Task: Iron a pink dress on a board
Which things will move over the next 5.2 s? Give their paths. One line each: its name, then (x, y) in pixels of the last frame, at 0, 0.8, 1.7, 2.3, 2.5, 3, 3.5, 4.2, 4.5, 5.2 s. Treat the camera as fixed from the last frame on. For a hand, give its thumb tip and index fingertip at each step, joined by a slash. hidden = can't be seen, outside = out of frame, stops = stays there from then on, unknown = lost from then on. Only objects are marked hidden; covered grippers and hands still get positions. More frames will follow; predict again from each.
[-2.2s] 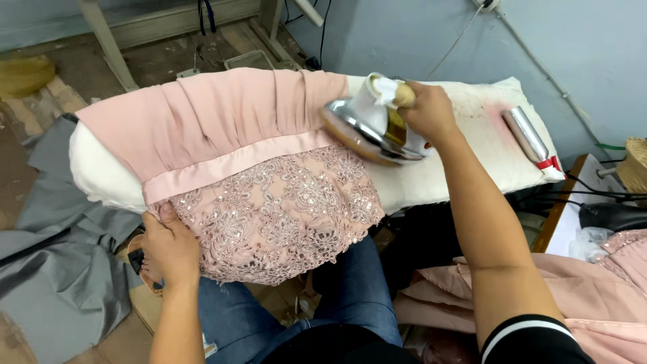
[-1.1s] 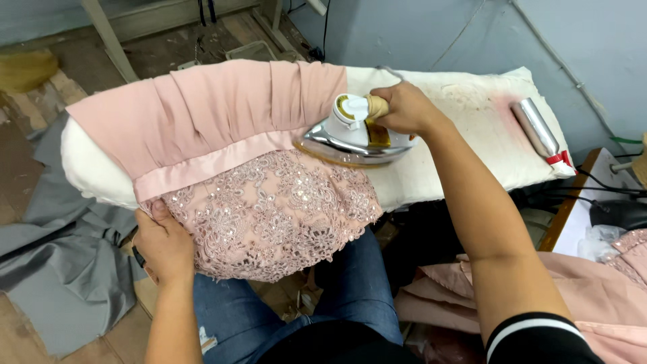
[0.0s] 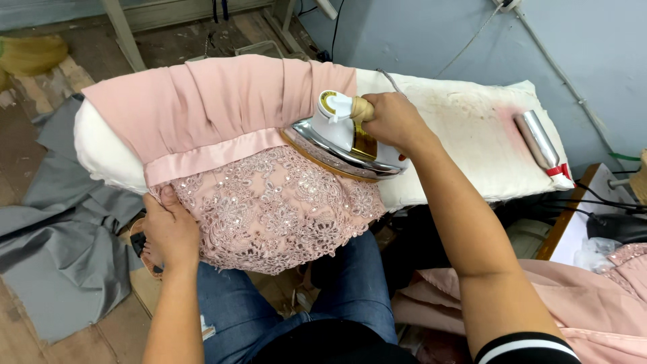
chrome and white clothes iron: (344, 144) (393, 142) (279, 153) (224, 167) (213, 171) (232, 173) (164, 159) (145, 140) (139, 157) (215, 172)
pink dress with sequined lace bodice: (248, 164) (250, 162) (248, 192) (241, 209) (242, 212) (246, 214) (239, 201) (236, 190) (234, 192) (249, 206)
left hand: (161, 188)/(162, 203) (164, 189)/(165, 203) (161, 190)/(164, 201) (148, 205)/(164, 211) (147, 211)/(160, 214) (158, 218)/(166, 214) (156, 227)/(168, 225) (155, 228)/(167, 230) (157, 228)/(170, 228) (155, 227)/(165, 223)
right hand: (367, 125)/(361, 109) (412, 135)/(411, 115) (304, 134)/(281, 115) (241, 150)/(226, 133) (232, 150)/(215, 130) (247, 148)/(234, 135) (190, 133)/(174, 115) (175, 104)/(159, 93) (169, 122)/(150, 113) (219, 138)/(200, 121)

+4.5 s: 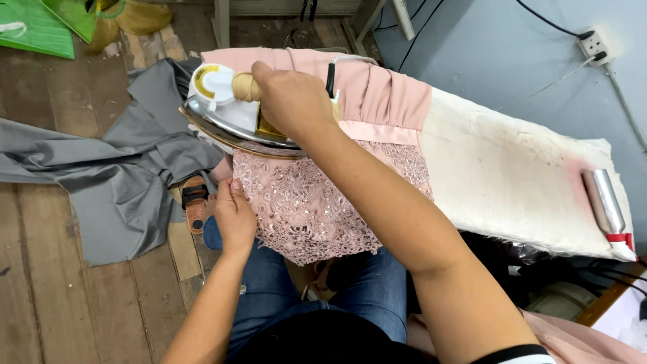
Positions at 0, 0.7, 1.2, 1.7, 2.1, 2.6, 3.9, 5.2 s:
chrome and white clothes iron: (245, 116) (301, 146) (291, 140) (370, 145) (380, 142) (406, 145) (429, 154) (401, 142)
pink dress with sequined lace bodice: (303, 170) (313, 186) (311, 185) (308, 160) (314, 153) (320, 151) (317, 147) (317, 146)
left hand: (233, 183)/(241, 187) (231, 181)/(238, 181) (230, 182)/(237, 182) (231, 181)/(236, 183) (240, 153)/(241, 160) (239, 143)/(241, 153) (227, 133)/(227, 141) (229, 135)/(227, 141)
right hand: (277, 92)/(265, 81) (315, 116)/(302, 98) (317, 118)/(303, 95) (394, 121)/(384, 104) (406, 122)/(399, 99) (434, 129)/(427, 107) (446, 136)/(450, 121) (418, 129)/(419, 110)

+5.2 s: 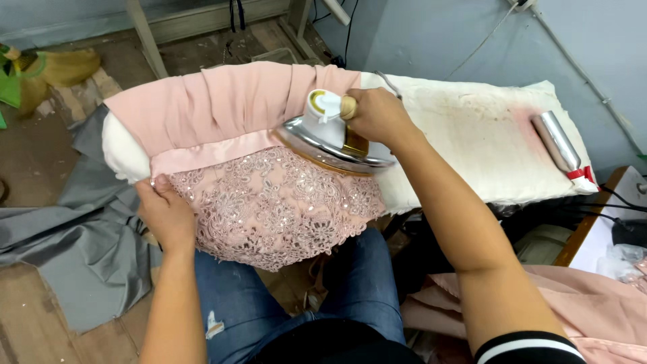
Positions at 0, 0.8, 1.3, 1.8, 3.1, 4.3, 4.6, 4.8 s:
chrome and white clothes iron: (336, 140) (362, 147) (423, 144) (438, 140) (438, 140) (359, 119) (377, 141) (395, 157)
pink dress with sequined lace bodice: (255, 164) (255, 162) (257, 164) (258, 172) (272, 143) (259, 150) stops
left hand: (155, 177)/(156, 184) (155, 180)/(154, 185) (168, 199)/(169, 201) (194, 243)/(201, 236) (195, 222)/(189, 221) (215, 201)/(202, 197) (219, 198)/(205, 195) (218, 196)/(206, 193)
right hand: (348, 122)/(345, 103) (378, 130)/(378, 113) (438, 124)/(450, 111) (380, 213)/(365, 178) (397, 178)/(390, 169) (351, 81)/(375, 86) (363, 119)/(390, 110) (388, 136)/(416, 126)

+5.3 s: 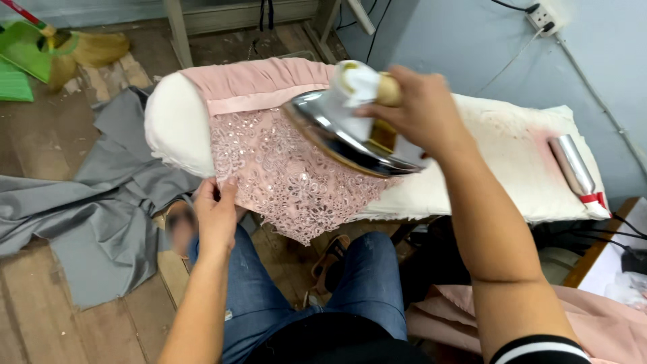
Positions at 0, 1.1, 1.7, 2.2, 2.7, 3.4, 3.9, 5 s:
chrome and white clothes iron: (359, 129) (264, 108) (252, 110) (265, 121) (352, 155) (339, 151) (356, 173) (395, 180)
pink dress with sequined lace bodice: (278, 142) (284, 160) (280, 162) (273, 172) (276, 149) (265, 147) (276, 144) (290, 146)
left hand: (230, 179)/(230, 180) (230, 191)/(233, 190) (226, 188)/(229, 188) (223, 185)/(228, 183) (225, 185)/(225, 182) (228, 182)/(228, 176) (222, 186)/(226, 181) (195, 245)/(223, 244)
right hand: (349, 119)/(379, 94) (250, 106)/(264, 82) (246, 105)/(256, 84) (255, 102)/(275, 81) (342, 139)/(360, 121) (327, 135)/(349, 114) (342, 162)/(359, 153) (392, 174)/(408, 160)

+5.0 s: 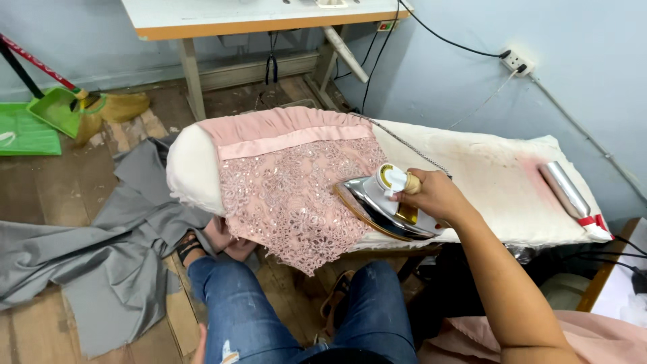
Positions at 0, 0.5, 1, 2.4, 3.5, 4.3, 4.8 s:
chrome and white clothes iron: (391, 205) (387, 202) (392, 204) (355, 182) (392, 202) (381, 144) (417, 152)
right hand: (389, 200)/(402, 187) (387, 199)/(405, 188) (395, 196)/(408, 189) (340, 172)/(351, 155) (382, 195)/(388, 180) (374, 131)/(390, 125) (403, 140)/(416, 126)

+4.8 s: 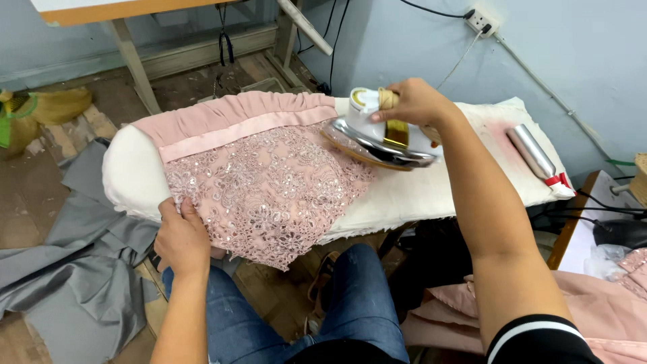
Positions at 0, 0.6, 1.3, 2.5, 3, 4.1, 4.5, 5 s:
chrome and white clothes iron: (382, 134) (322, 116) (423, 155) (424, 149) (412, 144) (325, 123) (319, 130) (328, 107)
pink dress with sequined lace bodice: (258, 170) (257, 168) (262, 166) (267, 190) (272, 201) (267, 191) stops
left hand: (185, 201)/(174, 205) (185, 200)/(171, 203) (185, 201)/(173, 203) (223, 271)/(218, 254) (212, 230)/(207, 226) (213, 232)/(206, 227) (215, 234)/(205, 231) (215, 234)/(204, 233)
right hand: (365, 124)/(379, 106) (307, 96)/(324, 93) (414, 135)/(436, 127) (444, 149)/(459, 137) (413, 111)/(425, 120) (346, 101)/(339, 98) (336, 112)/(326, 105) (347, 85)/(342, 80)

